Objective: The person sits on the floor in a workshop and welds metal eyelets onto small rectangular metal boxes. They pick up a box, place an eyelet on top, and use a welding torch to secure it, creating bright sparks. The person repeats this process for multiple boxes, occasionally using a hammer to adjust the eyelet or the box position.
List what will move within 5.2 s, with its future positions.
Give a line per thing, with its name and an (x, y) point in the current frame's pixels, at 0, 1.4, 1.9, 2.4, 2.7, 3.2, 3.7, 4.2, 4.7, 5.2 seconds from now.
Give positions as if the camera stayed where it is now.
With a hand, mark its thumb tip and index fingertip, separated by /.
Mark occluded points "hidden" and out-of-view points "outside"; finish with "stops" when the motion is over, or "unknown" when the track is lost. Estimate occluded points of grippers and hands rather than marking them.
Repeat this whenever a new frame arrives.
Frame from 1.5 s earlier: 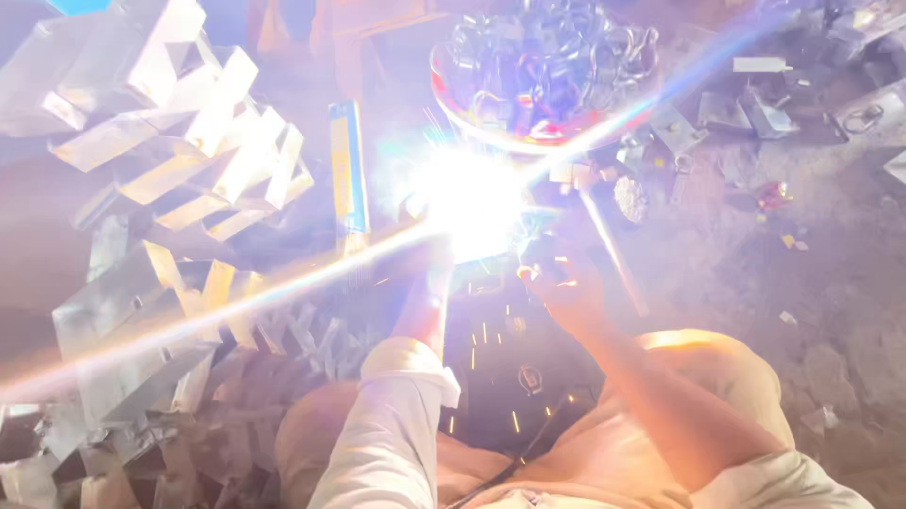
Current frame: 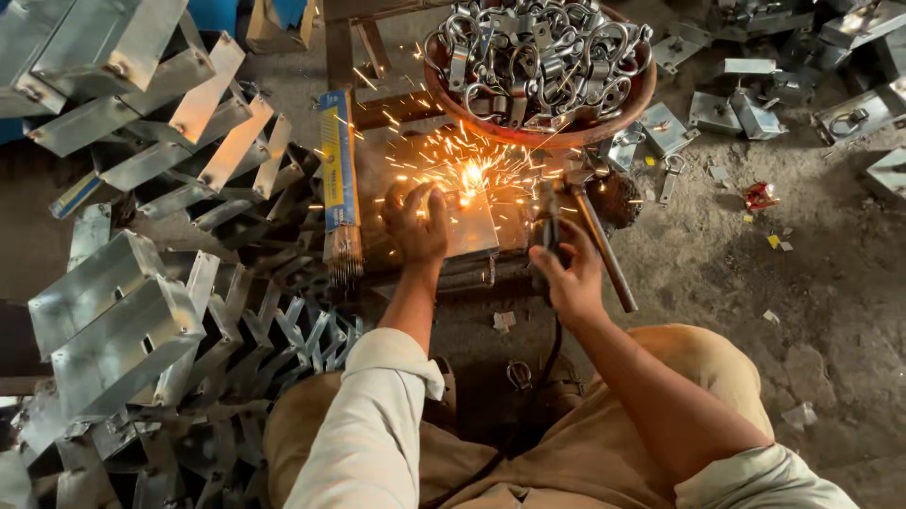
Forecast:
rectangular metal box with ring eyelet: (464, 219) (458, 232) (449, 226) (440, 217) (458, 217) (452, 230) stops
black welding electrode holder with cable: (546, 243) (599, 248) (589, 258) (593, 254) (584, 258) (542, 255) (528, 257) stops
left hand: (439, 193)/(430, 185) (414, 281)/(488, 270) (403, 274)/(479, 263) (397, 265)/(468, 252) (424, 259)/(401, 190) (412, 283)/(393, 212) stops
right hand: (536, 248)/(553, 222) (599, 245)/(601, 234) (588, 254)/(595, 230) (591, 251)/(603, 227) (591, 249)/(593, 227) (535, 276)/(550, 240) (518, 284)/(538, 242) stops

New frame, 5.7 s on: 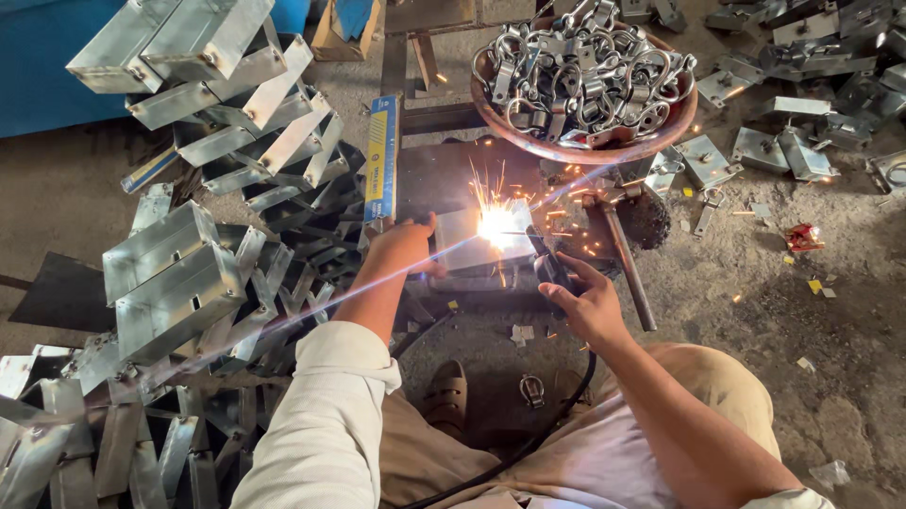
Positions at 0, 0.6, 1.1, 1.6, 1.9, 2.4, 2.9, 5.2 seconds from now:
black welding electrode holder with cable: (549, 264) (582, 258) (484, 306) (456, 298) (449, 297) (450, 292) (449, 292) hidden
left hand: (441, 282)/(430, 212) (448, 262)/(431, 211) (526, 386)/(527, 355) (525, 375)/(523, 342) (523, 376)/(533, 355) (515, 373)/(522, 332) (514, 373)/(524, 333) unknown
right hand: (544, 287)/(557, 256) (588, 267)/(586, 238) (510, 339)/(507, 295) (481, 330)/(473, 297) (473, 325)/(466, 292) (472, 318)/(468, 286) (471, 318)/(466, 288) (823, 424)/(824, 438)

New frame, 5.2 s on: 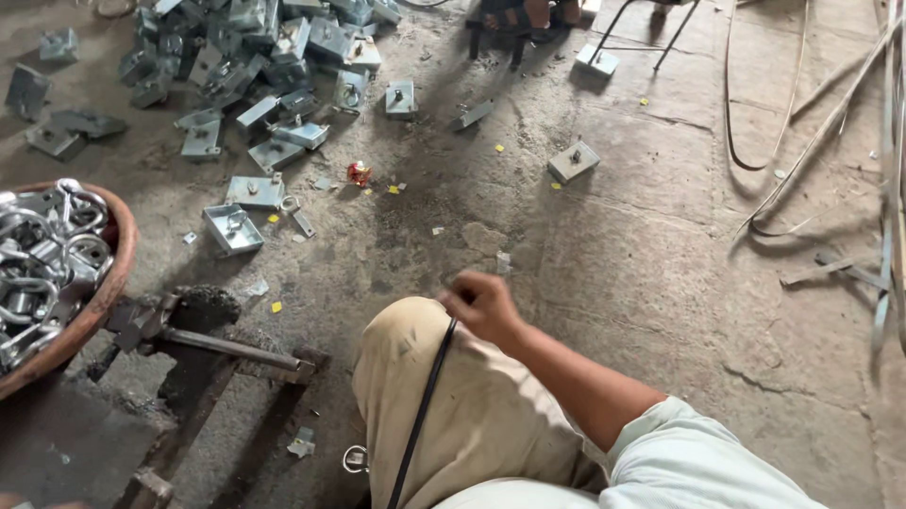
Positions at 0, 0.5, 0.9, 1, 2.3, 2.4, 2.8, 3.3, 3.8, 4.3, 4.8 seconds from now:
rectangular metal box with ring eyelet: hidden (472, 131) (518, 157) stops
shiny metal ring eyelet: hidden hidden hidden hidden hidden hidden hidden hidden hidden (143, 285) (174, 471)
right hand: (442, 297)/(453, 301) (391, 421)/(378, 403) (342, 409)/(345, 395) (283, 451)/(284, 435) (279, 491)/(267, 475) (276, 500)/(266, 479) (282, 504)/(264, 489) (292, 492)/(286, 461) (275, 486)/(267, 458) (234, 454)/(230, 435) (240, 489)/(238, 473)

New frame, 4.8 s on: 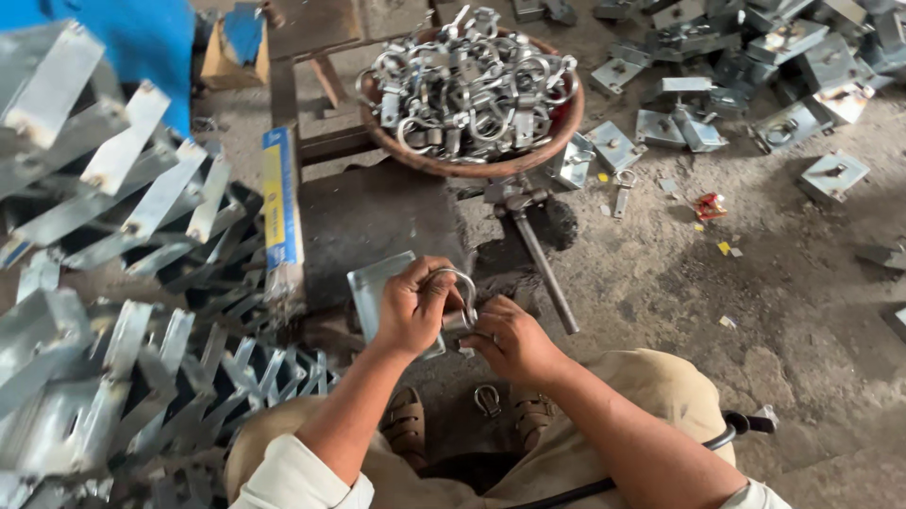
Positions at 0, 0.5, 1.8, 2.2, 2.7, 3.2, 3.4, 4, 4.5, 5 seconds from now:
rectangular slotted metal box: (392, 301) (392, 301) (397, 335) (397, 319) (407, 306) (394, 301) (368, 319) (377, 272) (374, 262) (373, 263)
black welding electrode holder with cable: (747, 423) (747, 423) (747, 423) (747, 423) (747, 423) (747, 423) (747, 423) (747, 423) (742, 407) (738, 394)
metal-handled hammer: (541, 263) (542, 248) (446, 335) (627, 398) (501, 324) (516, 327) (528, 281) (535, 245) (540, 277) (540, 277)
shiny metal ring eyelet: (453, 297) (401, 284) (411, 273) (420, 283) (419, 275) (408, 270) (399, 275) (389, 246) (380, 240) (382, 238)
left hand: (450, 277)/(454, 279) (392, 253)/(397, 258) (413, 254)/(412, 255) (410, 261)/(402, 245) (403, 258)/(395, 249) (391, 254)/(384, 250) (385, 257)/(376, 253) (401, 276)/(391, 264) (382, 236)/(381, 229) (387, 238)/(378, 225)
right hand: (466, 347)/(474, 337) (536, 282)/(554, 244) (508, 356)/(501, 359) (602, 405)/(592, 367) (527, 362)/(530, 355) (538, 342)/(553, 338) (560, 314)/(574, 300) (556, 286)/(561, 259) (657, 305)/(676, 276) (722, 370)/(706, 373)

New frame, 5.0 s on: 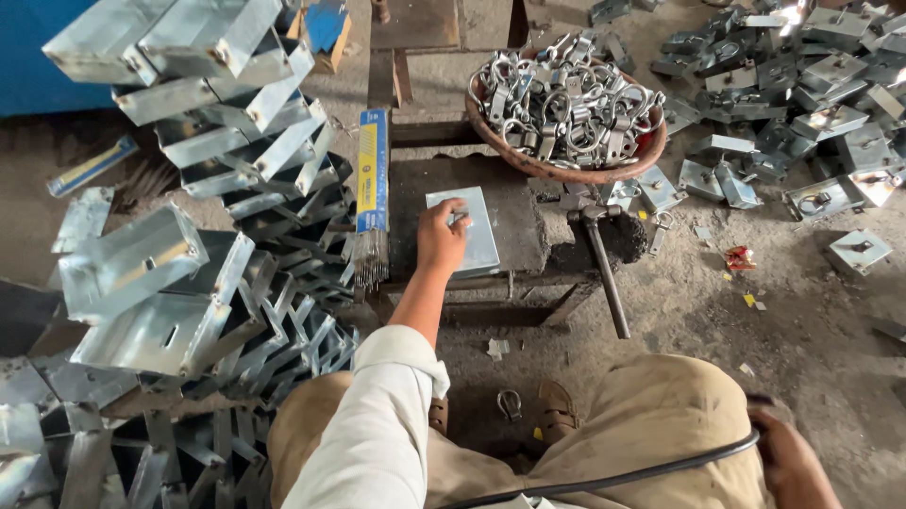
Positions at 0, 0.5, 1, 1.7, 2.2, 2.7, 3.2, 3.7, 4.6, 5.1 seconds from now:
black welding electrode holder with cable: (764, 410) (716, 227) (551, 252) (524, 254) (521, 254) (517, 255) (522, 253) (527, 250) (616, 271) (625, 275)
shiny metal ring eyelet: (459, 218) (455, 220) (458, 222) (459, 220) hidden hidden hidden (463, 220) (444, 217) (471, 260)
left hand: (462, 218)/(458, 205) (453, 215)/(452, 210) (452, 218)/(451, 214) (454, 219)/(452, 214) (452, 220)/(454, 216) (453, 218)/(452, 215) (453, 218)/(454, 216) (448, 214)/(444, 214) (469, 255)/(419, 248) (418, 288)/(490, 273)
right hand: (744, 395)/(727, 397) (750, 233)/(708, 220) (526, 280)/(546, 250) (499, 293)/(527, 259) (498, 291)/(519, 254) (495, 295)/(519, 258) (497, 291)/(520, 254) (509, 285)/(532, 253) (567, 276)/(589, 250) (586, 270)/(601, 247)

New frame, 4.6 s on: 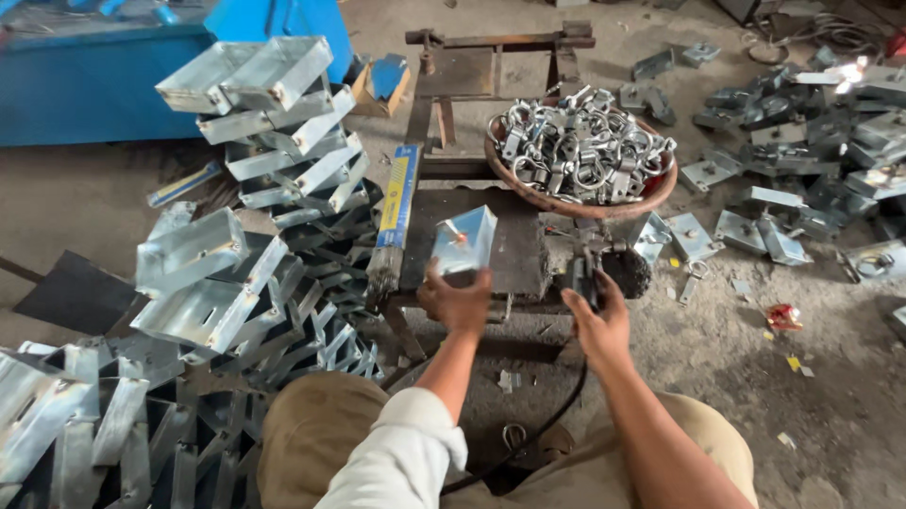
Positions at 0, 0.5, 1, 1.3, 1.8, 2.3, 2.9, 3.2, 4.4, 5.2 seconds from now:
rectangular slotted metal box: (463, 243) (469, 252) (486, 273) (491, 273) (493, 272) (491, 270) (496, 269) (493, 271) (480, 268) (480, 268)
black welding electrode holder with cable: (583, 279) (597, 280) (581, 287) (549, 298) (541, 298) (538, 295) (537, 298) (533, 299) (510, 326) (490, 307)
shiny metal ring eyelet: (453, 232) (467, 268) (487, 266) (491, 266) hidden hidden hidden hidden (483, 258) hidden
left hand: (478, 270)/(434, 262) (424, 293)/(491, 286) (447, 307)/(443, 235) (444, 311)/(445, 249) (443, 307)/(447, 248) (443, 307)/(443, 244) (444, 303)/(447, 244) (441, 307)/(444, 244) (532, 424)/(539, 391) (532, 404)/(537, 381)
right hand: (566, 294)/(592, 272) (587, 290)/(606, 271) (570, 301)/(592, 280) (536, 321)/(561, 293) (531, 320)/(547, 295) (528, 318)/(543, 295) (527, 321)/(545, 295) (523, 322)/(540, 298) (518, 351)/(520, 315) (495, 335)/(491, 302)

